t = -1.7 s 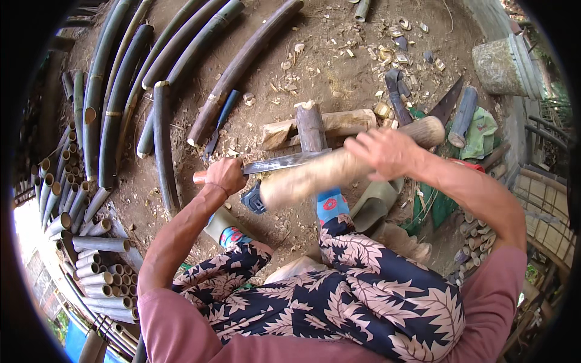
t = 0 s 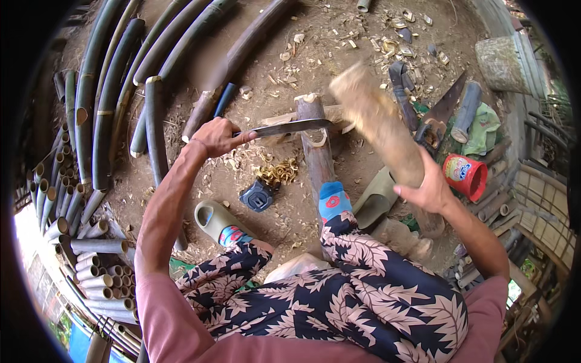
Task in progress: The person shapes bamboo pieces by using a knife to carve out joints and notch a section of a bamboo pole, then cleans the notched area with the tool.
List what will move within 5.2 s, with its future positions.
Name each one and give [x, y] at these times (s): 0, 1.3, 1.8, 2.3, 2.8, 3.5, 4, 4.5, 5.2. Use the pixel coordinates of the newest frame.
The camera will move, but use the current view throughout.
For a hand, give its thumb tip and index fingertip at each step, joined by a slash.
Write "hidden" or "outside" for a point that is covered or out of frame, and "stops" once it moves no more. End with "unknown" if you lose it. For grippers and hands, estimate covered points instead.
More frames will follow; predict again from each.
long machete with orange wooden handle: [263, 132] [239, 149] [257, 105] [255, 107] [252, 111] [262, 126] [261, 134] [262, 133] [263, 156]
thick wooden club mallet: [396, 147] [411, 141] [403, 186] [403, 182] [404, 183] [430, 142] [361, 117] [356, 117] [347, 184]
left hand: [257, 134]/[231, 144] [237, 156]/[226, 156] [264, 123]/[248, 121] [301, 148]/[295, 145] [252, 134]/[234, 130] [247, 141]/[232, 140] [256, 141]/[227, 148] [259, 139]/[225, 151] [244, 164]/[239, 160]
right hand: [397, 191]/[406, 144] [400, 157]/[420, 123] [393, 204]/[416, 183] [392, 202]/[415, 181] [394, 201]/[415, 179] [421, 173]/[434, 135] [366, 150]/[378, 87] [360, 150]/[359, 94] [371, 169]/[351, 144]

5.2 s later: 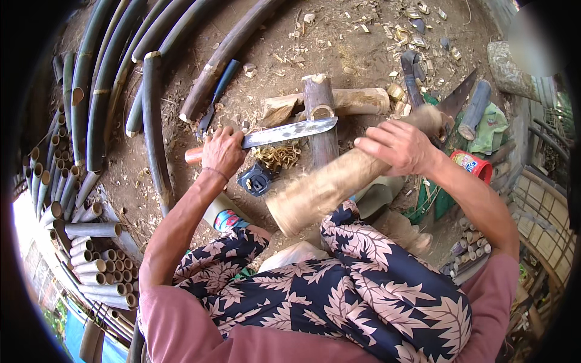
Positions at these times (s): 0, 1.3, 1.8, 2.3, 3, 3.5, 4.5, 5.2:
long machete with orange wooden handle: [263, 138] [248, 77] stops
thick wooden club mallet: [354, 171] [424, 203] [421, 198] [421, 198] [422, 202] [423, 217] stops
bamboo pole with round notch: [325, 150] [329, 174] [320, 171] [329, 172] [322, 170] [327, 150] [319, 139] [321, 148]
short curved carving knife with dark handle: [412, 86] [412, 86] [412, 86] [412, 86] [412, 86] [412, 86] [474, 197] [383, 147]
left hand: [243, 146]/[238, 141] [339, 142]/[309, 131] [307, 137]/[314, 131] [331, 137]/[310, 128] [335, 123]/[300, 118] [335, 128]/[303, 121] [331, 138]/[312, 128] [351, 151]/[384, 161]
right hand: [378, 157]/[360, 129] [407, 208]/[430, 198] [404, 212]/[426, 200] [406, 212]/[428, 201] [406, 206]/[428, 195] [420, 127]/[430, 106] [480, 187]/[473, 189] [392, 161]/[379, 136]

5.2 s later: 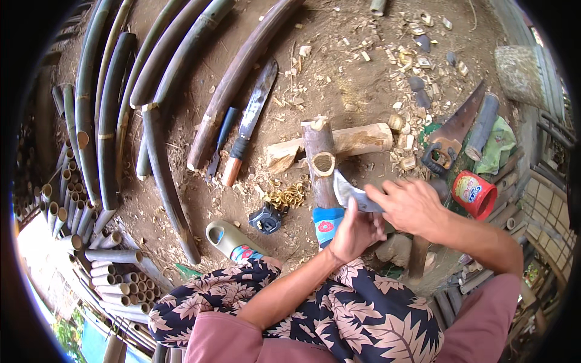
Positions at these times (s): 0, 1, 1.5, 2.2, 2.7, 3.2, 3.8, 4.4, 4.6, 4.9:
short curved carving knife with dark handle: [379, 199] [366, 184] [336, 209] [350, 175] [347, 155] [289, 214] [281, 203] [300, 190] [298, 218] [333, 215]
left hand: [349, 202]/[382, 206] [343, 179]/[364, 178] [331, 195]/[332, 200] [338, 166]/[351, 174] [319, 171]/[344, 179] [288, 235]/[280, 222] [274, 218]/[268, 206] [274, 194]/[274, 184] [276, 238]/[276, 218] [322, 240]/[318, 217]
right hand: [389, 208]/[376, 185] [369, 199]/[361, 179] [335, 218]/[334, 192] [356, 182]/[348, 171] [344, 178]/[345, 168] [294, 192]/[289, 211] [291, 179]/[284, 196] [320, 181]/[303, 182] [314, 198]/[303, 204] [330, 190]/[321, 199]

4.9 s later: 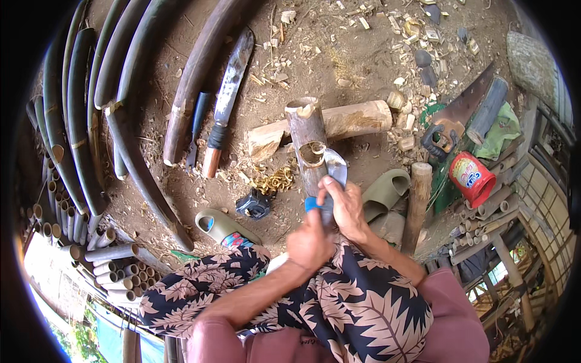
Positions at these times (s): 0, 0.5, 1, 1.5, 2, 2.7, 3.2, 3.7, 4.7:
short curved carving knife with dark handle: [327, 205] [311, 210] [279, 202] [316, 215] [299, 161] [294, 204] [299, 202] [297, 204] [285, 161]
left hand: [315, 229]/[310, 206] [301, 234]/[295, 217] [252, 217]/[258, 201] [320, 228]/[311, 208] [275, 163]/[265, 159] [282, 220]/[279, 212] [279, 214]/[278, 202] [284, 223]/[287, 203] [263, 163]/[257, 162]
right hand: [323, 181]/[313, 189] [314, 188]/[306, 192] [300, 189]/[285, 190] [314, 191]/[314, 197] [319, 153]/[301, 149] [303, 189]/[296, 191] [308, 182]/[295, 188] [306, 186]/[299, 196] [310, 155]/[298, 149]

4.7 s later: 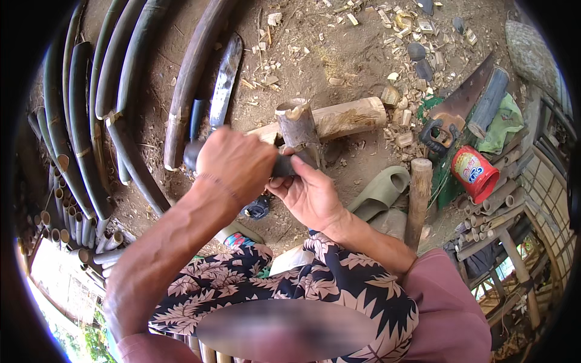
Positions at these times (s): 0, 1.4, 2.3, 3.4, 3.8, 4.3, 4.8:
short curved carving knife with dark handle: [275, 164] [336, 150] [325, 198] [317, 201] [347, 176] [337, 127] [344, 151]
left hand: [254, 168]/[249, 167] [301, 155]/[316, 158] [315, 180]/[317, 203] [309, 176]/[309, 191] [337, 163]/[341, 174] [300, 153]/[308, 158] [307, 152]/[320, 158]
right hand: [299, 157]/[287, 152] [334, 168]/[338, 162] [319, 205]/[322, 193] [312, 211]/[312, 186] [347, 188]/[341, 166] [326, 162]/[329, 156] [337, 166]/[334, 157]

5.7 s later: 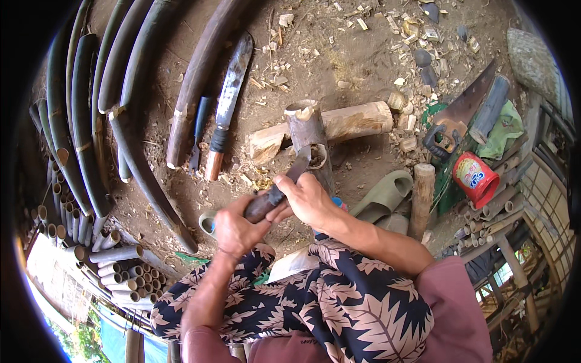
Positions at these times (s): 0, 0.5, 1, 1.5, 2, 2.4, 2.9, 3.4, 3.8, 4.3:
short curved carving knife with dark handle: [272, 196] [302, 162] [266, 187] [316, 213] [302, 208] [294, 210] [288, 207] [326, 209] [274, 187] [296, 124]
left hand: [269, 216]/[257, 201] [279, 166]/[271, 166] [240, 195]/[243, 186] [318, 230]/[310, 219] [282, 224]/[282, 209] [272, 231]/[274, 213] [268, 227]/[273, 207] [336, 224]/[320, 202] [265, 199]/[257, 191] [293, 135]/[283, 136]
right hand: [280, 178]/[274, 197] [326, 151]/[305, 150] [299, 181]/[284, 188] [314, 187]/[313, 196] [310, 188]/[300, 191] [306, 196]/[296, 195] [303, 189]/[294, 194] [322, 175]/[321, 186] [282, 175]/[274, 182] [327, 146]/[311, 138]

